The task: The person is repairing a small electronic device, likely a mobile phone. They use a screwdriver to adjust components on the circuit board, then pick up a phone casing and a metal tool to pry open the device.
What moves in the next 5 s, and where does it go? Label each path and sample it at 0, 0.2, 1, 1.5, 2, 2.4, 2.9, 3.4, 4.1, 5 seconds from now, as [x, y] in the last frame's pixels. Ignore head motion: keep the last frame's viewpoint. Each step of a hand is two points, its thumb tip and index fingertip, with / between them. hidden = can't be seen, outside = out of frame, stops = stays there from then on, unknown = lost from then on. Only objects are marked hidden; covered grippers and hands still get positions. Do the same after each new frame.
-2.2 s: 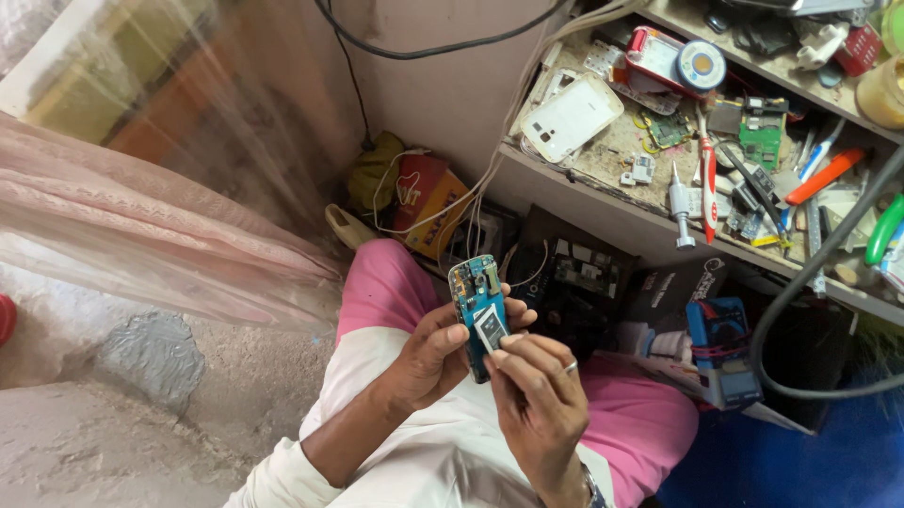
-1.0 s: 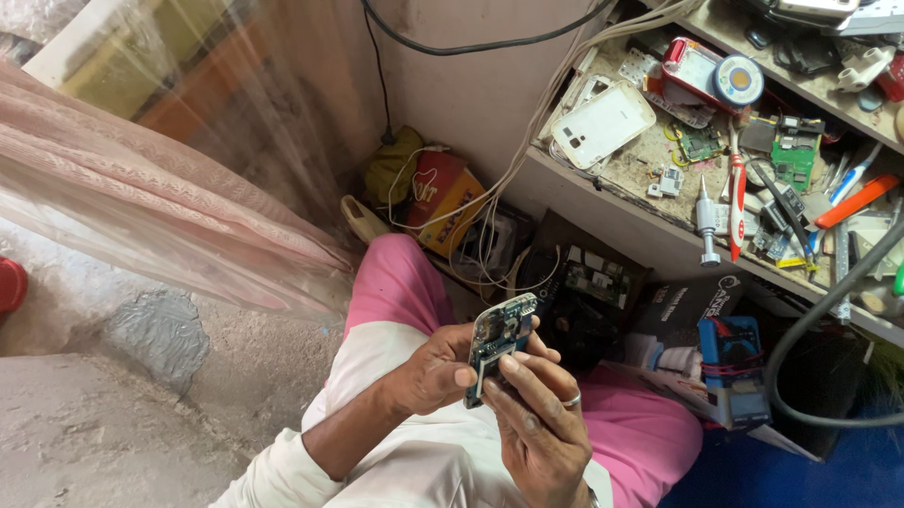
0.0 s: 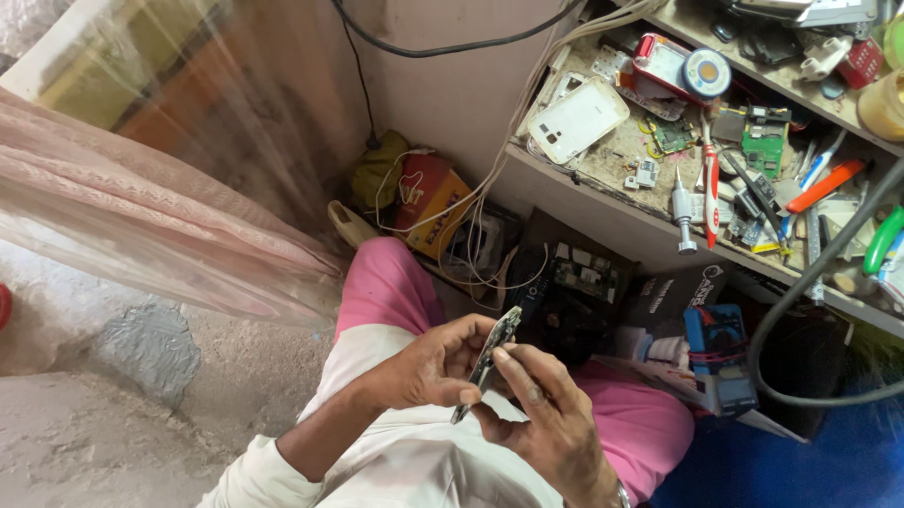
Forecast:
white smartphone with exposed circuit board: [487, 361] [486, 374] [498, 366] [495, 374] [495, 372] [492, 366] [519, 361] [543, 375] stops
left hand: [471, 393]/[510, 340] [478, 409]/[514, 359] [509, 408]/[518, 360] [505, 414]/[512, 372] [504, 409]/[506, 367] [498, 396]/[499, 364] [517, 392]/[520, 362] [537, 410]/[537, 366] stops
right hand: [474, 404]/[500, 353] [475, 405]/[504, 357] [526, 400]/[530, 327] [518, 373]/[507, 330] [521, 373]/[507, 335] [505, 365]/[501, 336] [534, 366]/[534, 336] [559, 387]/[563, 356] stops

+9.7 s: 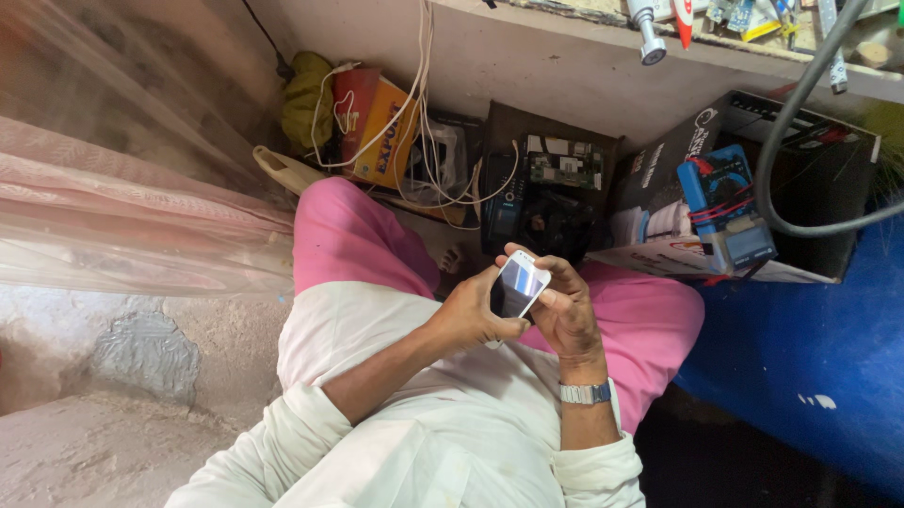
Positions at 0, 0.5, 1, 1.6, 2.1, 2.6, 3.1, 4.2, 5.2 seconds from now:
white smartphone with exposed circuit board: [518, 286] [519, 288] [519, 288] [519, 289] [519, 291] [518, 291] [518, 292] [486, 287] [477, 283]
left hand: [522, 327]/[516, 288] [523, 327]/[517, 288] [522, 328]/[518, 286] [522, 328]/[518, 288] [522, 328]/[518, 290] [522, 329]/[517, 289] [523, 332]/[516, 293] [502, 327]/[505, 291] [500, 317]/[492, 279]
right hand: [542, 294]/[536, 261] [541, 295]/[536, 262] [542, 295]/[536, 263] [541, 296]/[535, 263] [541, 296]/[535, 264] [540, 297]/[533, 265] [541, 298]/[535, 266] [508, 289]/[508, 285] [507, 286]/[502, 285]

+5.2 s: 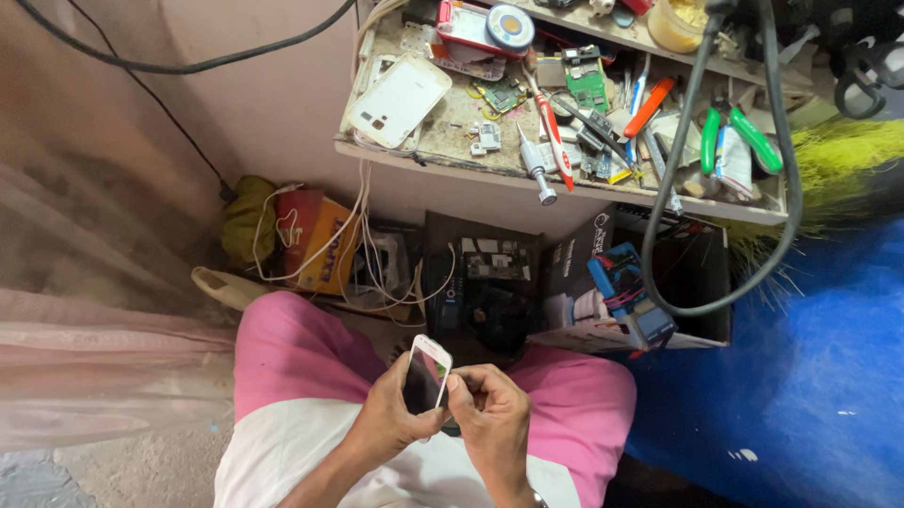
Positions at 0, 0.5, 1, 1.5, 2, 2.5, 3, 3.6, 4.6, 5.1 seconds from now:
white smartphone with exposed circuit board: [425, 378] [423, 379] [415, 380] [405, 374] [396, 377] [400, 378] [399, 380] [402, 380] [382, 365] [349, 358]
metal tweezers: hidden hidden hidden hidden [632, 85] [637, 121] [633, 113] [660, 90] [416, 379] [375, 451]
left hand: [448, 410]/[439, 373] [448, 413]/[437, 374] [441, 416]/[432, 362] [429, 409]/[425, 365] [422, 412]/[416, 369] [426, 412]/[419, 371] [426, 415]/[420, 371] [428, 414]/[423, 369] [407, 389]/[395, 359] [374, 379]/[364, 351]
right hand: [452, 379]/[448, 378] [455, 371]/[450, 375] [630, 79]/[636, 71] [643, 87]/[647, 76] [631, 99]/[642, 79] [673, 117]/[671, 109] [634, 134]/[653, 152] [672, 103]/[678, 94] [426, 361]/[431, 346] [390, 418]/[382, 392]

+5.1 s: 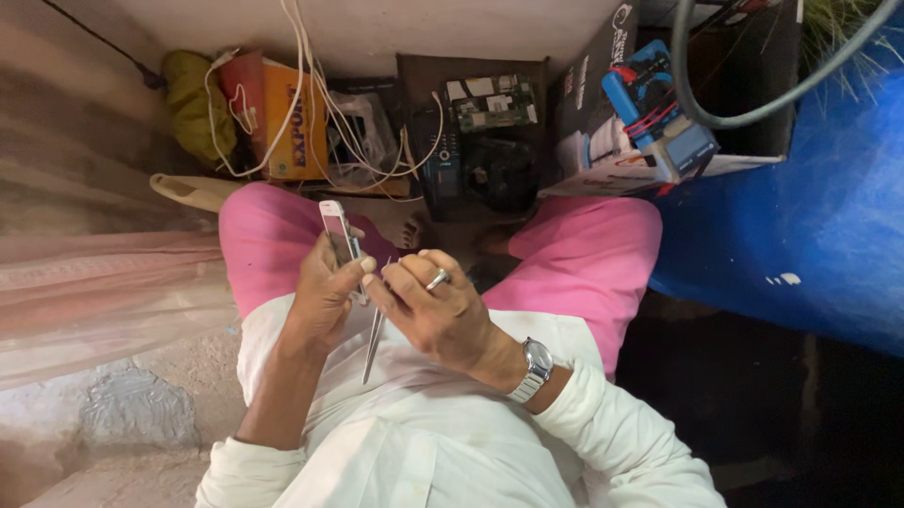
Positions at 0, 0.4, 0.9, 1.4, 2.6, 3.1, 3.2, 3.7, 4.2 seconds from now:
white smartphone with exposed circuit board: [340, 244] [390, 258] [396, 264] [397, 262] [404, 282] stops
metal tweezers: [376, 333] [485, 273] [474, 287] [469, 287] [475, 281] [483, 266] [481, 267] stops
left hand: [372, 261]/[358, 234] [423, 282]/[406, 250] [427, 288]/[413, 255] [428, 287]/[413, 255] [414, 308]/[429, 276] [417, 302]/[433, 273] [417, 304]/[432, 273] stops
right hand: [387, 298]/[370, 274] [435, 261]/[446, 243] [433, 276]/[434, 253] [427, 274]/[429, 252] [439, 281]/[437, 259] [445, 268]/[446, 252] stops

